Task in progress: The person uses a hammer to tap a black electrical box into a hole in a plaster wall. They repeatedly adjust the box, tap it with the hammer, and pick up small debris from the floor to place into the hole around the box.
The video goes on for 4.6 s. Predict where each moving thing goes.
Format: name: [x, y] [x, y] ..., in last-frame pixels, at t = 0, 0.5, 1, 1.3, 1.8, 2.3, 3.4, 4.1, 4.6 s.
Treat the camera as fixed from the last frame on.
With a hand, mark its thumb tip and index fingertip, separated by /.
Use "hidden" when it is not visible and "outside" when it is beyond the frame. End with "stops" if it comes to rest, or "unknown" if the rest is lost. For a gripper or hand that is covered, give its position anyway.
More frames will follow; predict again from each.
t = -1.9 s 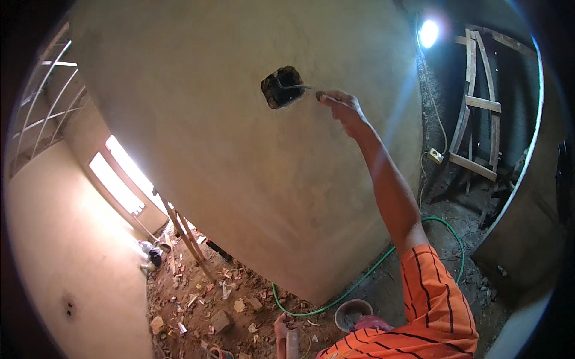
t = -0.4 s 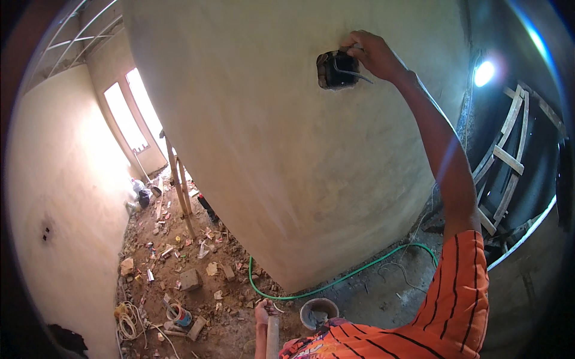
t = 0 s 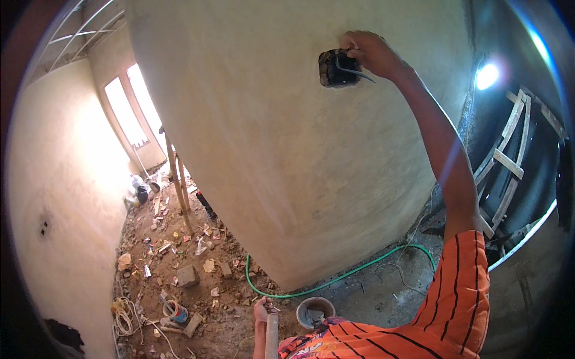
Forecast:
wooden-handled hammer: [271, 337] [273, 337] [275, 340] [275, 337] [284, 357] outside [276, 349] [279, 346] outside
handful of small stones: [266, 304] [267, 302] [271, 302] [270, 301] [273, 287] [266, 286] [247, 301] [248, 300] [246, 319]
left hand: [264, 298]/[266, 298] [265, 296]/[267, 297] [268, 296]/[270, 296] [266, 294]/[268, 293] [274, 292]/[268, 275] [262, 285]/[262, 279] [238, 297]/[240, 293] [239, 294]/[242, 290] [237, 316]/[239, 312]
right hand: [351, 50]/[347, 44] [351, 45]/[350, 41] [349, 45]/[353, 43] [417, 86]/[415, 83] [414, 280]/[414, 274] [417, 266]/[414, 264] [415, 201]/[413, 200] [346, 44]/[344, 38] [256, 321]/[241, 314]

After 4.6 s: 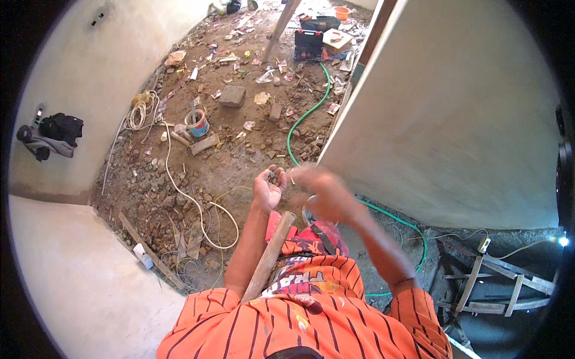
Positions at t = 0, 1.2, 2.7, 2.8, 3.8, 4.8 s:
wooden-handled hammer: [269, 257] [263, 169] [259, 160] [259, 159] [264, 163] [263, 162]
handful of small stones: [273, 178] [216, 155] hidden hidden hidden hidden
left hand: [267, 169]/[272, 166] [216, 147]/[219, 148] [265, 158]/[263, 159] [265, 157]/[263, 159] [271, 159]/[270, 161] [270, 158]/[269, 159]
right hand: [297, 198]/[289, 179] [253, 173]/[259, 180] [313, 160]/[315, 164] [313, 160]/[315, 164] [301, 179]/[303, 182] [304, 151]/[305, 152]

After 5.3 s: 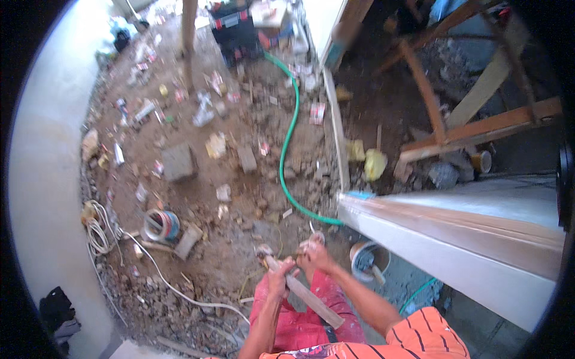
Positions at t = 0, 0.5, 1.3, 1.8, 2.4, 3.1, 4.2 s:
wooden-handled hammer: [297, 287] [288, 285] [302, 328] outside hidden outside outside
handful of small stones: hidden hidden [250, 266] [234, 281] [219, 284] [220, 289] hidden
left hand: [290, 261]/[285, 261] [298, 263]/[293, 259] [242, 250]/[254, 256] [223, 255]/[234, 258] [184, 243]/[223, 243] [190, 252]/[224, 263] outside/[255, 358]
right hand: [306, 250]/[301, 250] [312, 257]/[311, 243] outside/[290, 346] outside unknown

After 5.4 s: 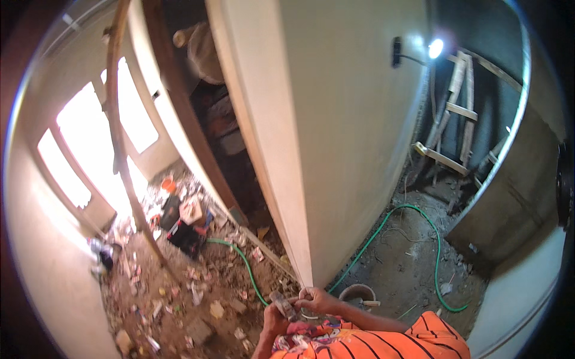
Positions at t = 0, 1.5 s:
wooden-handled hammer: [286, 309] [279, 299]

